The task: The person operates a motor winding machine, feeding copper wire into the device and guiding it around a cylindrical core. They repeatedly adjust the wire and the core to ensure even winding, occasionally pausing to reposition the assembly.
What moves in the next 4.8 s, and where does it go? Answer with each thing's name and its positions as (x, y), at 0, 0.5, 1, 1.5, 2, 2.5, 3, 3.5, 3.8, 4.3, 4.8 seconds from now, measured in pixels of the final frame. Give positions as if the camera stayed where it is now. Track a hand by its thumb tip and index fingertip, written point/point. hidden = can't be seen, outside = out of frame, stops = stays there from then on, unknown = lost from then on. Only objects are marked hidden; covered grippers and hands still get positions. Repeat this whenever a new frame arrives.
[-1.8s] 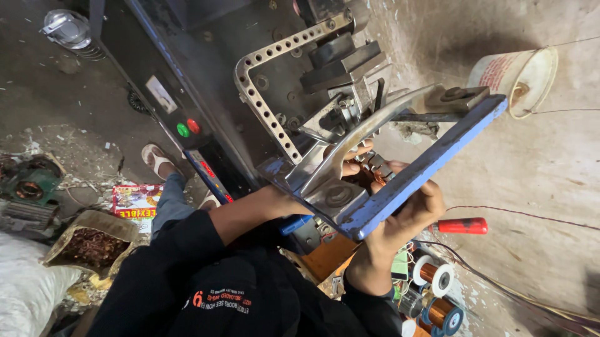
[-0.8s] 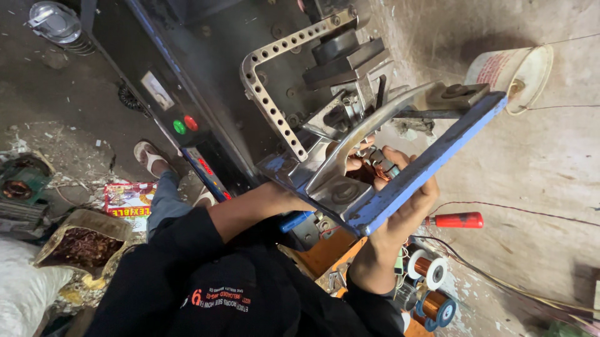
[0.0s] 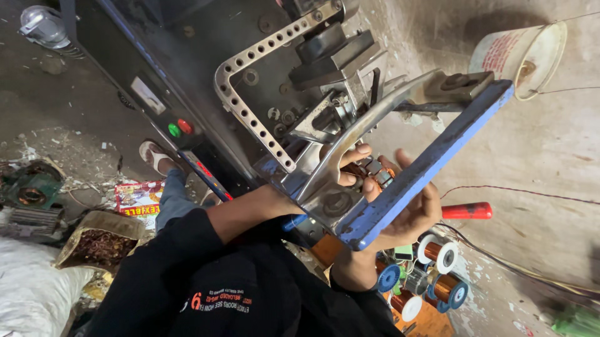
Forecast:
copper-wound motor stator: (379, 176) (379, 180) (379, 175) (378, 171) (378, 173) (377, 171) (377, 171) (371, 173) (370, 174) (369, 177) (365, 180)
left hand: (350, 182)/(355, 139) (350, 182)/(358, 149) (344, 182)/(354, 141) (353, 193)/(356, 165) (361, 173)/(365, 137) (362, 188)/(369, 149) (352, 206)/(375, 180) (337, 180)/(347, 155) (305, 178)/(333, 158) (298, 162)/(336, 163) (305, 165)/(336, 175)
right hand: (373, 177)/(424, 182) (378, 185)/(419, 194) (369, 178)/(404, 188) (367, 192)/(438, 169) (365, 186)/(410, 178) (370, 176)/(382, 179) (373, 175)/(387, 178) (385, 181)/(426, 158) (370, 180)/(406, 155) (360, 183)/(400, 158) (358, 187)/(395, 162)

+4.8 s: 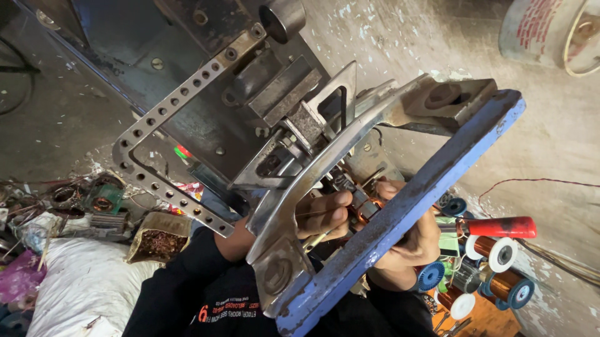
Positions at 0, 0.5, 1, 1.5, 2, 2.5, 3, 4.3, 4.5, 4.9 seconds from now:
copper-wound motor stator: (366, 208) (366, 209) (371, 207) (375, 234) (357, 224) (362, 224) (354, 216) (358, 216) (360, 211) (342, 237)
left hand: (300, 191)/(338, 198) (341, 234)/(348, 215) (346, 215)/(349, 203) (351, 231)/(341, 219) (334, 224)/(318, 205) (312, 171)/(340, 161) (310, 164)/(330, 152) (311, 158)/(330, 146) (313, 156)/(332, 145) (305, 212)/(317, 197)
right hand: (354, 221)/(397, 189) (359, 224)/(404, 197) (356, 218)/(400, 214) (362, 222)/(368, 217) (341, 221)/(342, 220) (344, 242)/(340, 233) (333, 234)/(330, 225) (320, 236)/(311, 232) (328, 229)/(319, 224) (331, 215)/(325, 210)

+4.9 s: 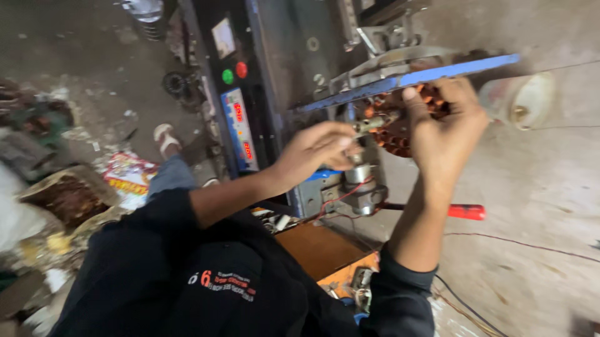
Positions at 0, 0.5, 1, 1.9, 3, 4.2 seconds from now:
left hand: (335, 140)/(345, 136) (228, 95)/(225, 79) (228, 79)/(234, 80) (386, 90)/(400, 87) stops
right hand: (410, 93)/(421, 73) (407, 90)/(417, 67) (410, 93)/(419, 68) (412, 96)/(422, 68) (417, 95)/(427, 63) (419, 93)/(432, 62)

